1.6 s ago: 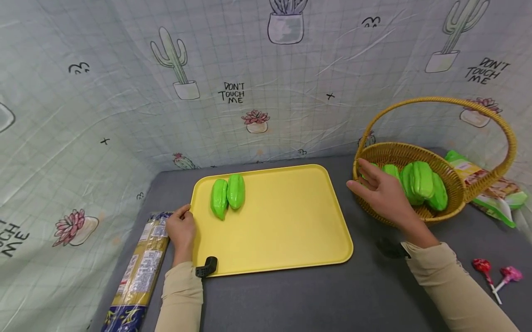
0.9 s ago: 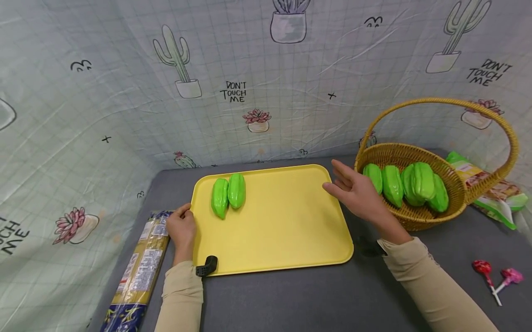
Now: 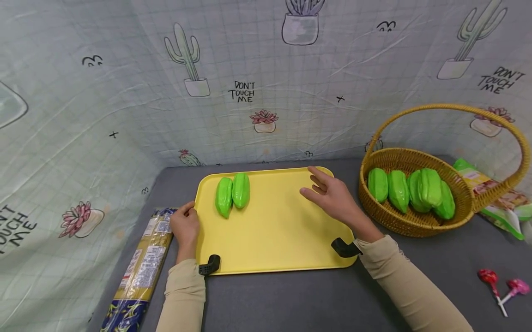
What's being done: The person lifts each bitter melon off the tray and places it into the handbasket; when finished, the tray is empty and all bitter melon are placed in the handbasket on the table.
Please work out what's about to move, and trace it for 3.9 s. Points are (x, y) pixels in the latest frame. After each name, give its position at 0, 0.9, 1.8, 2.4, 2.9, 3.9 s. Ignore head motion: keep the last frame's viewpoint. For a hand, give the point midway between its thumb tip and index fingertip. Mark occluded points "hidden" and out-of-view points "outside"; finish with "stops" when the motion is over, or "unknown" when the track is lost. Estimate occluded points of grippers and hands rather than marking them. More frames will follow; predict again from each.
right hand: (304, 178) (279, 185) (255, 189) (238, 189) stops

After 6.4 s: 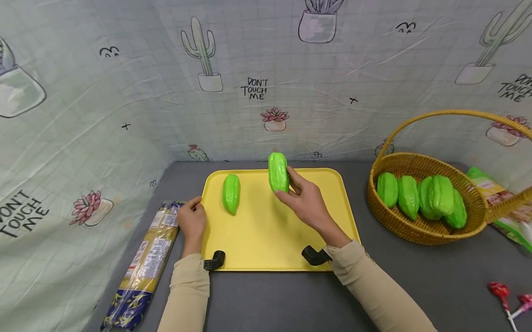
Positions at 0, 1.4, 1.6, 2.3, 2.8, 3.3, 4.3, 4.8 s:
green bitter melon: (278, 172) (344, 177) (353, 177) (382, 181) (404, 180) (414, 183) (421, 184) (422, 184)
right hand: (281, 178) (347, 183) (356, 183) (387, 187) (409, 187) (415, 186) (422, 187) (422, 187)

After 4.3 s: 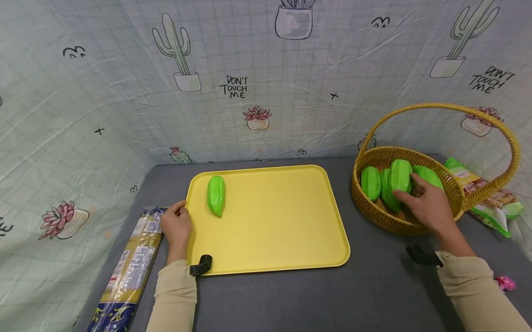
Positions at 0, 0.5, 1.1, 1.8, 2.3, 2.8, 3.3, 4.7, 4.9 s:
right hand: (402, 180) (403, 180) (411, 177) (404, 173) (391, 169) (369, 171) (349, 172) (289, 182) (282, 184)

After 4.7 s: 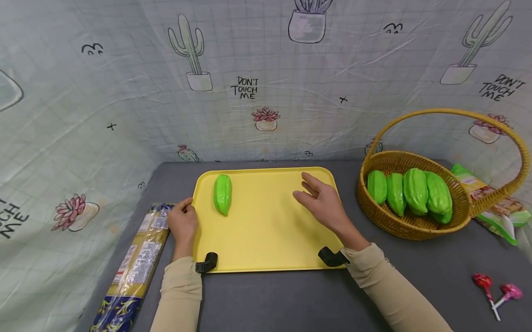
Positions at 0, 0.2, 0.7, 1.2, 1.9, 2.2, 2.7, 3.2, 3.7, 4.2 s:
right hand: (297, 183) (290, 184) (275, 189) (261, 190) (246, 193) (235, 191) (226, 192) (219, 193) stops

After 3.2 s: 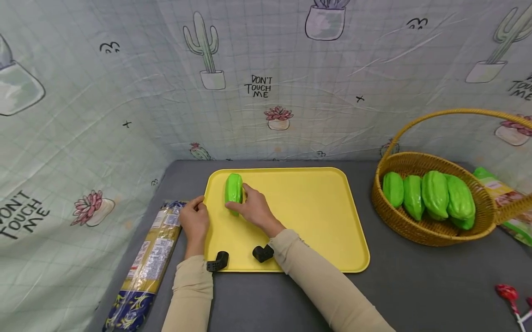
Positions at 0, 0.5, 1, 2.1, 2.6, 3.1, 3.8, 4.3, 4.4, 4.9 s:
green bitter melon: (234, 190) (233, 189) (233, 189) (230, 185) (232, 183) (233, 179) (239, 177) (247, 176) (250, 175) (263, 175)
right hand: (231, 193) (229, 192) (231, 192) (229, 187) (231, 185) (234, 182) (240, 180) (249, 180) (251, 180) (264, 180)

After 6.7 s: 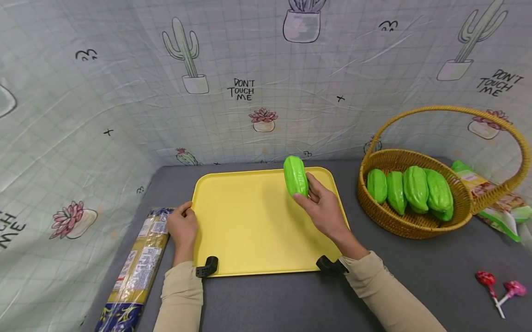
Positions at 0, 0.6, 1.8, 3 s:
green bitter melon: (296, 177) (311, 176) (356, 177) (390, 173)
right hand: (299, 183) (315, 182) (362, 183) (396, 177)

